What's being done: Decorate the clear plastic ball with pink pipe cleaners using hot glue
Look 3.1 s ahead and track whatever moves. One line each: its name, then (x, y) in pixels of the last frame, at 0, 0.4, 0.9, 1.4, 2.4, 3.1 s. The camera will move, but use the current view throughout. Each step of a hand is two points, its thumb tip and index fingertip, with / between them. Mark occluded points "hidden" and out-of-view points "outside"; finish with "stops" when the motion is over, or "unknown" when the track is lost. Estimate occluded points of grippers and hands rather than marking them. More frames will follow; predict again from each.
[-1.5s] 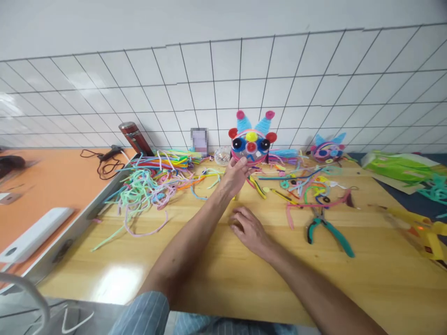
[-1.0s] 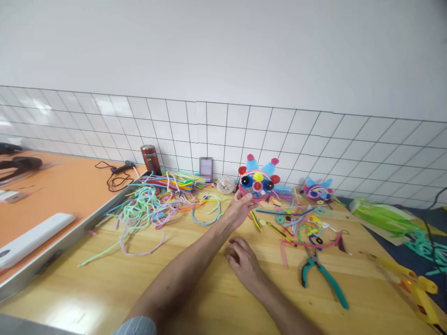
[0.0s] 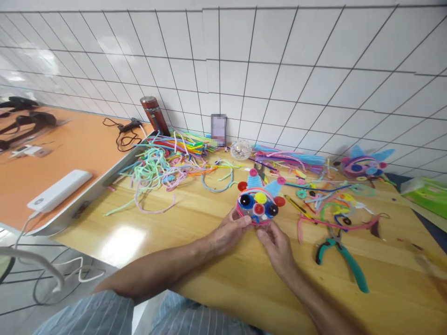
right hand: (259, 228)/(259, 230) (261, 229)/(261, 218) (269, 228)/(272, 224) (270, 227)/(273, 221) (270, 222)/(277, 207) (248, 220)/(272, 204)

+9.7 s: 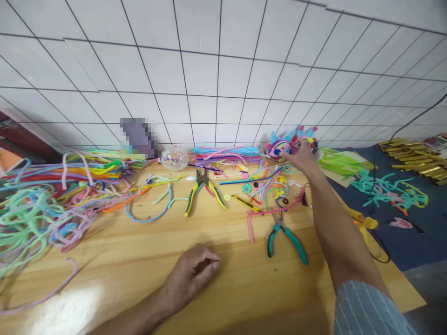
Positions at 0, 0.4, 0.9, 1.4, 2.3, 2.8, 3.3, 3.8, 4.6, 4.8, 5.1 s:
clear plastic ball: (175, 159) (175, 159) (175, 159) (175, 159) (175, 159) (175, 159) (178, 158) (185, 203) (190, 233) (191, 233) (193, 230)
left hand: (216, 261)/(218, 265) (216, 261)/(218, 266) (216, 260)/(218, 265) (216, 259)/(219, 262) (219, 251)/(218, 257) (184, 192)/(188, 190) (187, 164)/(173, 143) (197, 219)/(187, 181) (199, 255)/(190, 205) (203, 256)/(190, 206) (193, 259)/(185, 203)

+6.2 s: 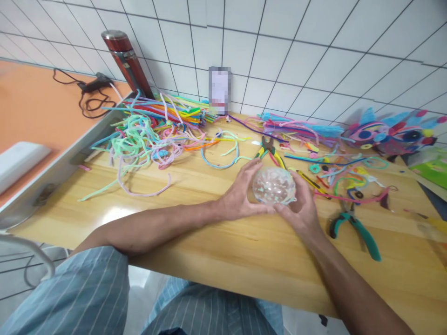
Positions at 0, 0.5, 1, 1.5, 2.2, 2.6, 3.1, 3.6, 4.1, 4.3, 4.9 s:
clear plastic ball: (274, 186) (273, 185) (274, 183) (272, 184) (271, 179) (272, 184) (273, 182) (269, 179) (269, 181) (270, 181) (263, 182)
left hand: (272, 216)/(267, 165) (272, 200)/(267, 169) (267, 192)/(266, 167) (264, 182)/(268, 172) (268, 187)/(266, 169) (271, 208)/(269, 165) (268, 201)/(268, 164) (262, 182)/(263, 162) (270, 198)/(264, 161) (272, 203)/(265, 162) (269, 205)/(262, 164)
right hand: (272, 203)/(285, 172) (274, 204)/(288, 170) (272, 202)/(288, 172) (288, 196)/(283, 171) (294, 187)/(286, 174) (285, 195)/(282, 173) (267, 202)/(289, 178) (275, 195)/(287, 175) stops

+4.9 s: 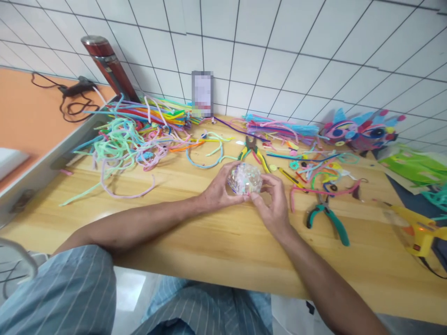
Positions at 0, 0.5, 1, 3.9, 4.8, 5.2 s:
yellow hot glue gun: (421, 231) (421, 231) (421, 231) (301, 193) (294, 197) (297, 197)
right hand: (252, 193)/(260, 176) (251, 197)/(263, 174) (255, 194)/(261, 175) (290, 203)/(293, 200) (290, 205)/(287, 205) (292, 207)/(288, 204)

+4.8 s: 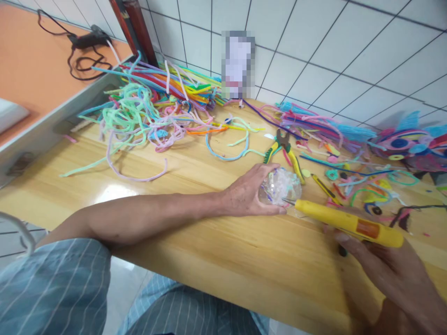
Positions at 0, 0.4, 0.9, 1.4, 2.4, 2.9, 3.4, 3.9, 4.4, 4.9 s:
yellow hot glue gun: (349, 223) (352, 224) (349, 224) (350, 223) (352, 223) (359, 222) (347, 222) (355, 221) stops

